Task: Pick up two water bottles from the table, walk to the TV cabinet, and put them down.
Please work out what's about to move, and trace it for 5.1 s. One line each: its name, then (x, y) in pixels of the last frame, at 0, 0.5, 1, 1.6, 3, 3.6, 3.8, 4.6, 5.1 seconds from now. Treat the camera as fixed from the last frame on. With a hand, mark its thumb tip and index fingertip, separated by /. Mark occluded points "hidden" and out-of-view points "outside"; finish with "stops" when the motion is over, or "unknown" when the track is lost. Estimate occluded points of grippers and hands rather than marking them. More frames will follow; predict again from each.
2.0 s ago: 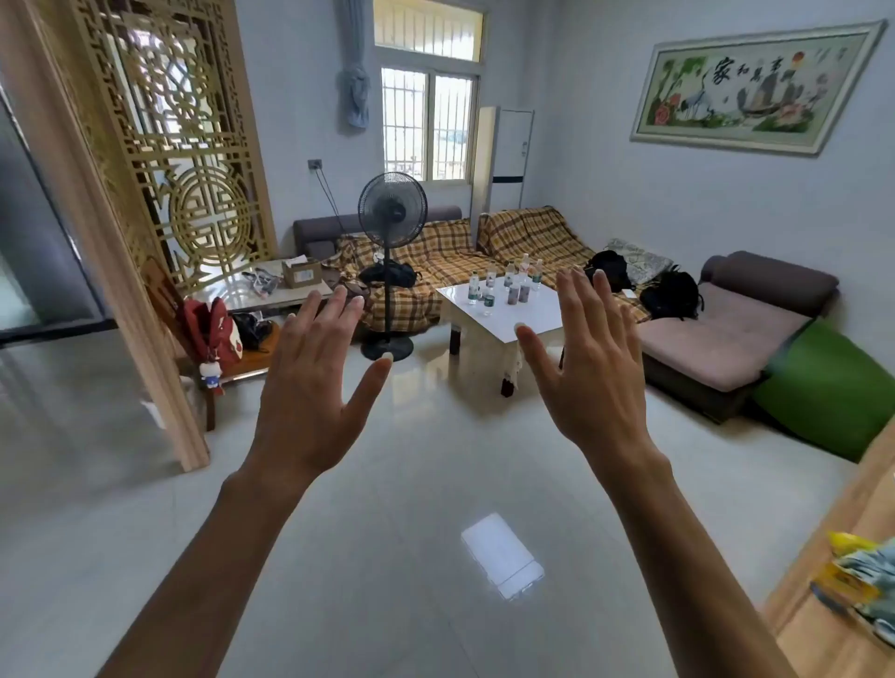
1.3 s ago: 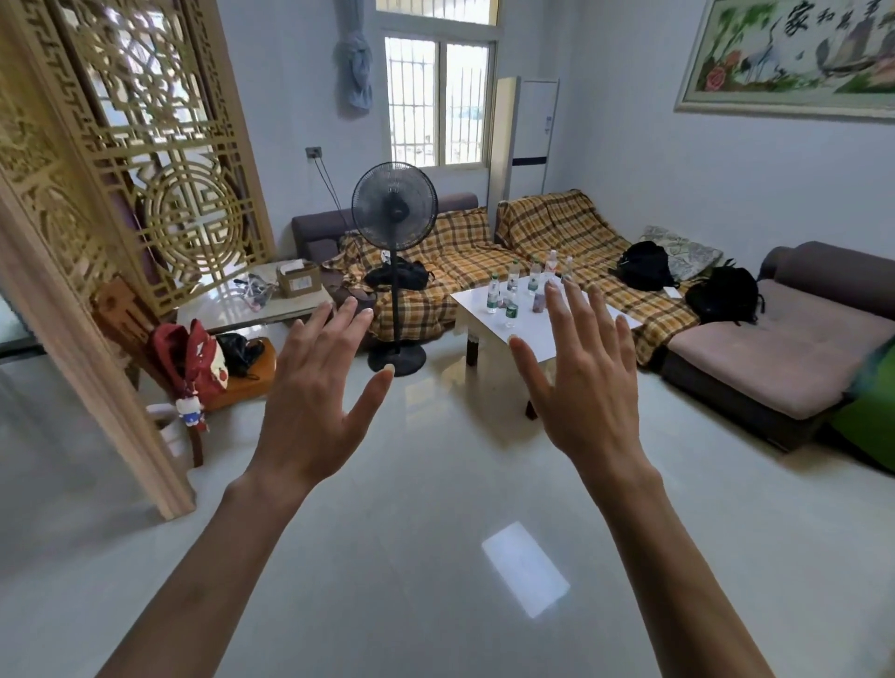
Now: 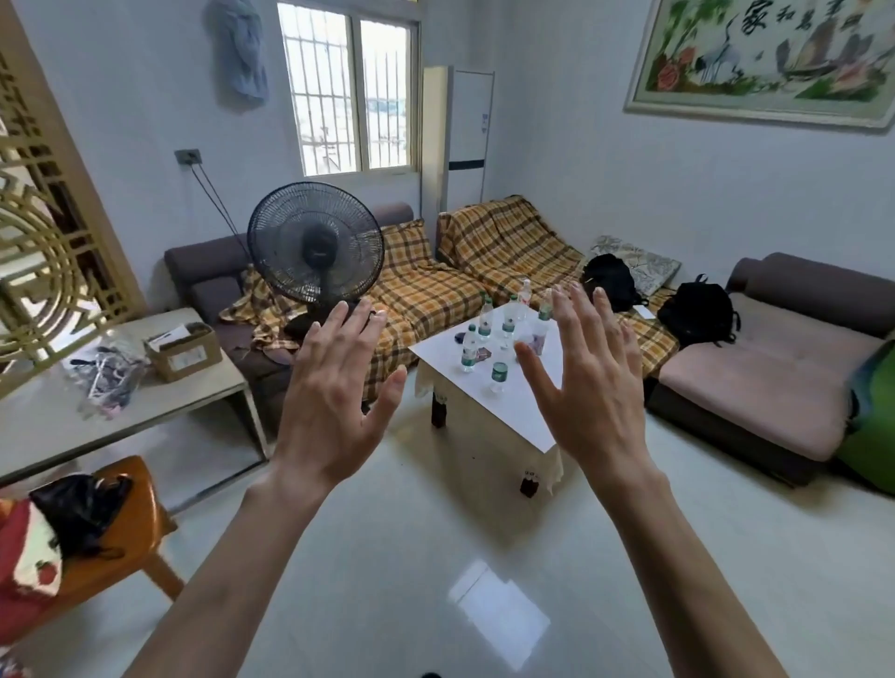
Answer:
clear water bottle with green cap: (468, 348) (468, 348) (468, 348) (468, 348) (468, 348) (468, 348) (471, 348) (472, 337) (515, 298)
water bottle with white-and-green cap and dark green label: (499, 369) (499, 369) (499, 369) (499, 369) (499, 369) (499, 369) (497, 367) (514, 345) (551, 311)
left hand: (397, 366)/(378, 313) (433, 254)/(422, 229) (443, 231)/(437, 215) (456, 220)/(456, 208) (494, 284)/(496, 279) (476, 327)/(483, 322) (471, 329)/(477, 329) (473, 320)/(476, 316) (518, 279)/(520, 274)
right hand: (526, 342)/(565, 290) (510, 243)/(537, 215) (498, 223)/(520, 204) (496, 208)/(517, 198) (515, 277)/(530, 276) (493, 339)/(507, 334) (500, 345)/(504, 344) (516, 322)/(521, 322) (555, 284)/(561, 282)

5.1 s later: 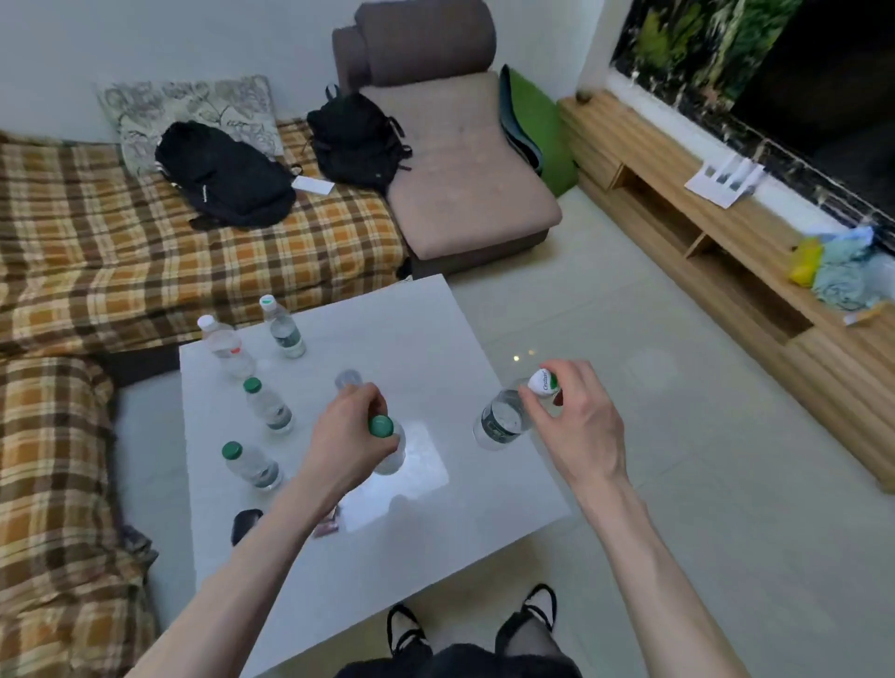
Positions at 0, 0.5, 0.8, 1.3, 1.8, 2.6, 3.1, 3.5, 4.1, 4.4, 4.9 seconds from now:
clear water bottle with green cap: (387, 446) (644, 380) (801, 342) (828, 296) (834, 175) (803, 78) (777, 32) (739, 4) outside outside outside
water bottle with white-and-green cap and dark green label: (509, 414) (779, 358) outside outside outside (854, 76) (809, 44) (778, 9) outside outside (720, 10)
left hand: (388, 434)/(380, 420) (683, 352)/(672, 331) (857, 311)/(853, 287) (883, 263)/(887, 241) (873, 143)/(873, 124) (831, 48)/(824, 37) (797, 5)/outside outside outside outside outside
right hand: (527, 392)/(541, 378) (842, 307)/(866, 301) outside outside outside (880, 30)/(892, 27) (822, 7)/(832, 4) outside outside outside outside

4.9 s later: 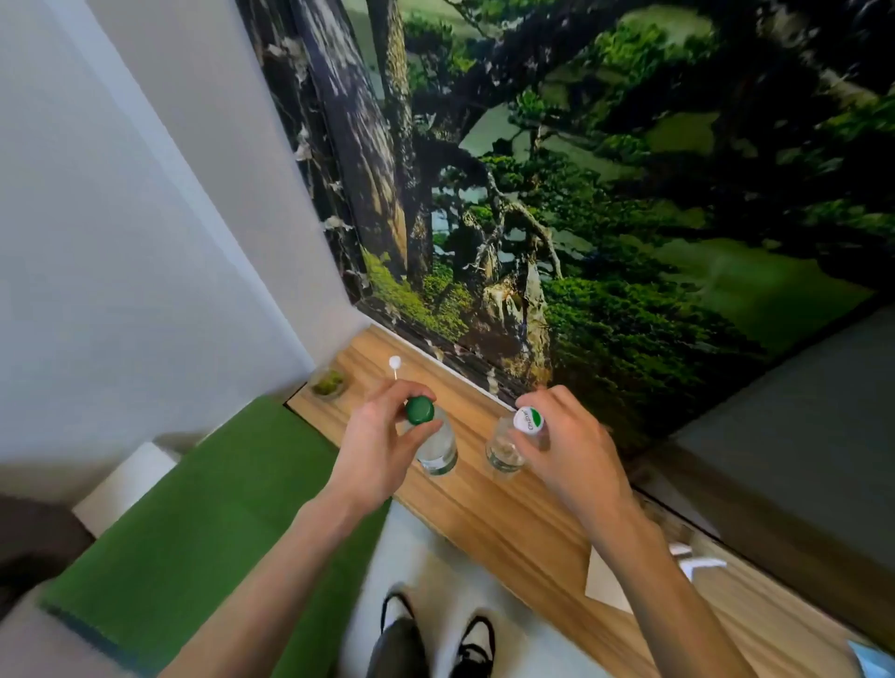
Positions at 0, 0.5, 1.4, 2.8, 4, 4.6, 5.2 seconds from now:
clear water bottle with green cap: (432, 439) (424, 400) (435, 409) (443, 414) (443, 414) hidden hidden
water bottle with white-and-green cap and dark green label: (510, 443) (484, 417) (463, 422) (464, 425) (464, 425) hidden hidden
left hand: (437, 423)/(432, 403) (422, 383)/(421, 365) (437, 395)/(439, 383) (442, 397)/(441, 374) (75, 406)/outside unknown
right hand: (510, 429)/(518, 411) (474, 396)/(479, 384) (457, 408)/(459, 398) (457, 401)/(472, 379) (171, 347)/(199, 246) outside unknown

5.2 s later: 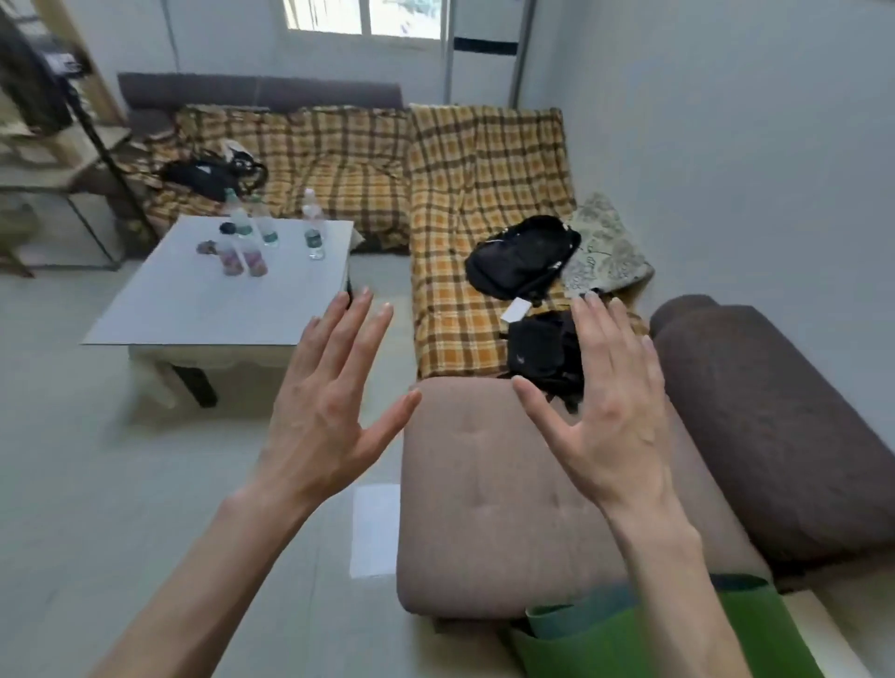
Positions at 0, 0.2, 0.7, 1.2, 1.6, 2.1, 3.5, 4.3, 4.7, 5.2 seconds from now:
clear water bottle with green cap: (264, 221) (264, 221) (264, 221) (264, 221) (264, 221) (264, 221) (264, 221) (266, 224) (268, 212) (244, 163)
water bottle with white-and-green cap and dark green label: (315, 239) (315, 239) (315, 239) (315, 239) (315, 239) (315, 239) (315, 239) (313, 240) (307, 230) (284, 186)
left hand: (411, 388)/(380, 307) (247, 357)/(206, 278) (124, 271)/(82, 216) (183, 180)/(158, 142) (172, 152)/(147, 121) (154, 125)/(143, 104) (242, 169)/(243, 160) (257, 208)/(260, 206) (261, 195)/(260, 189) (237, 139)/(236, 132)
right hand: (523, 376)/(584, 303) (345, 322)/(397, 248) (206, 261)/(241, 206) (231, 171)/(259, 142) (220, 140)/(242, 116) (199, 127)/(220, 107) (278, 171)/(291, 165) (303, 215)/(302, 212) (291, 203)/(294, 198) (264, 145)/(271, 143)

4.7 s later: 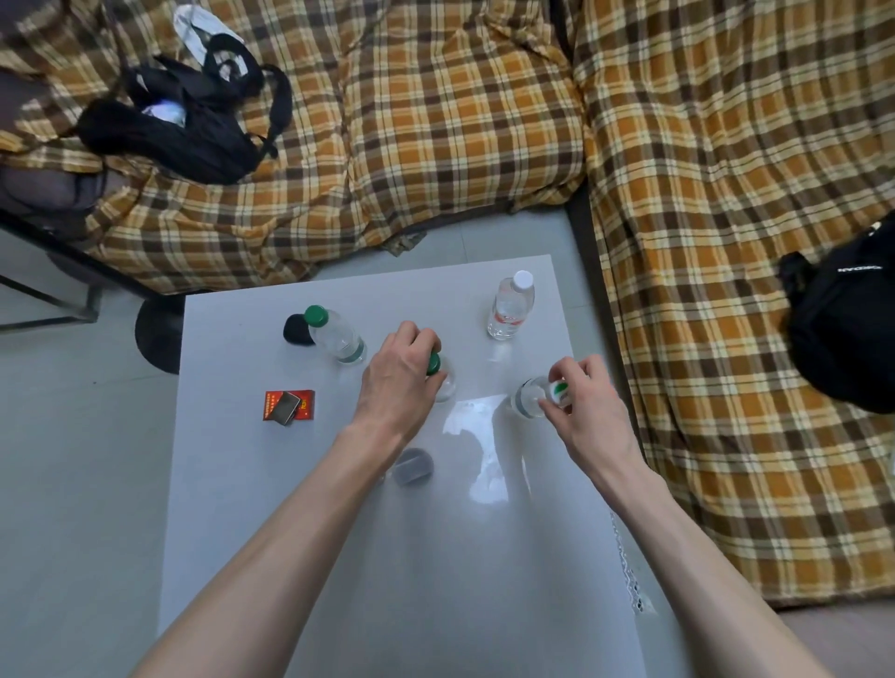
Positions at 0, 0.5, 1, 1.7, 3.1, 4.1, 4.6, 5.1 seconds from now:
clear water bottle with green cap: (441, 375) (463, 435) outside hidden hidden hidden hidden hidden
water bottle with white-and-green cap and dark green label: (537, 396) (613, 480) outside hidden hidden hidden hidden hidden
left hand: (439, 371)/(431, 353) (484, 440)/(475, 406) unknown
right hand: (543, 400)/(555, 390) (674, 506)/(704, 488) unknown

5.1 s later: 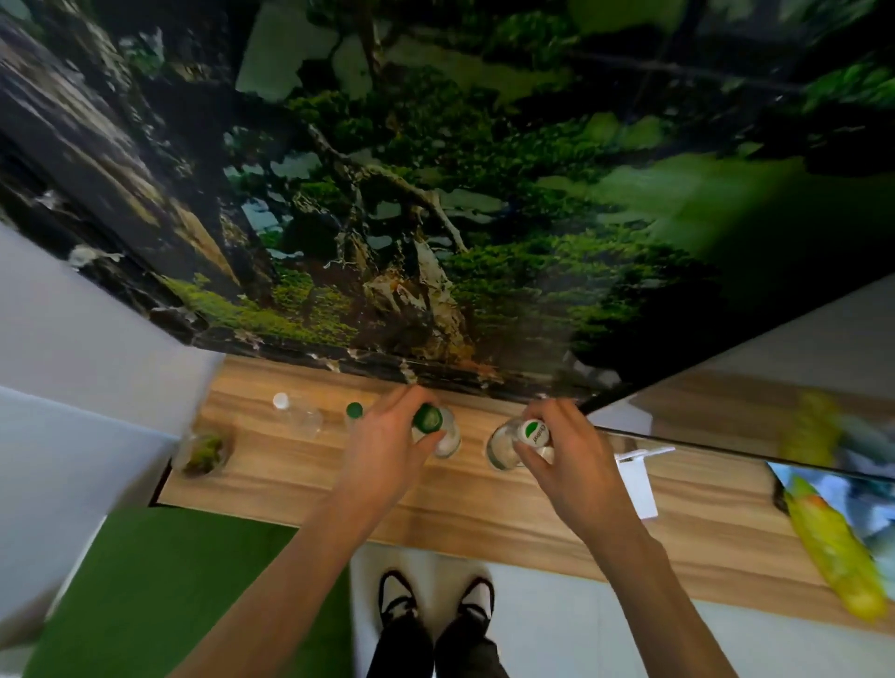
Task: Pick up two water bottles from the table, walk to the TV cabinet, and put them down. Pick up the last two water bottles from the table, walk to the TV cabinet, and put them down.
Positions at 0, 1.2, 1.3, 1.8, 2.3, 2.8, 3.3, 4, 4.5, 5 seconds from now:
clear water bottle with green cap: (439, 431) (429, 429) (428, 428) (424, 431) (420, 437) (420, 437) (420, 437) hidden hidden hidden
water bottle with white-and-green cap and dark green label: (513, 442) (451, 431) (450, 430) (444, 436) (447, 438) (447, 438) (447, 438) hidden hidden hidden
left hand: (441, 438)/(437, 408) (426, 433)/(428, 418) (425, 434)/(428, 417) (420, 435)/(425, 419) (419, 442)/(421, 413) (413, 437)/(400, 400) (417, 454)/(381, 365) (756, 538)/(770, 379) unknown
right hand: (516, 449)/(521, 423) (453, 437)/(453, 420) (451, 438)/(450, 421) (448, 441)/(445, 425) (444, 442)/(447, 412) (450, 431)/(469, 387) (491, 434)/(552, 345) outside unknown

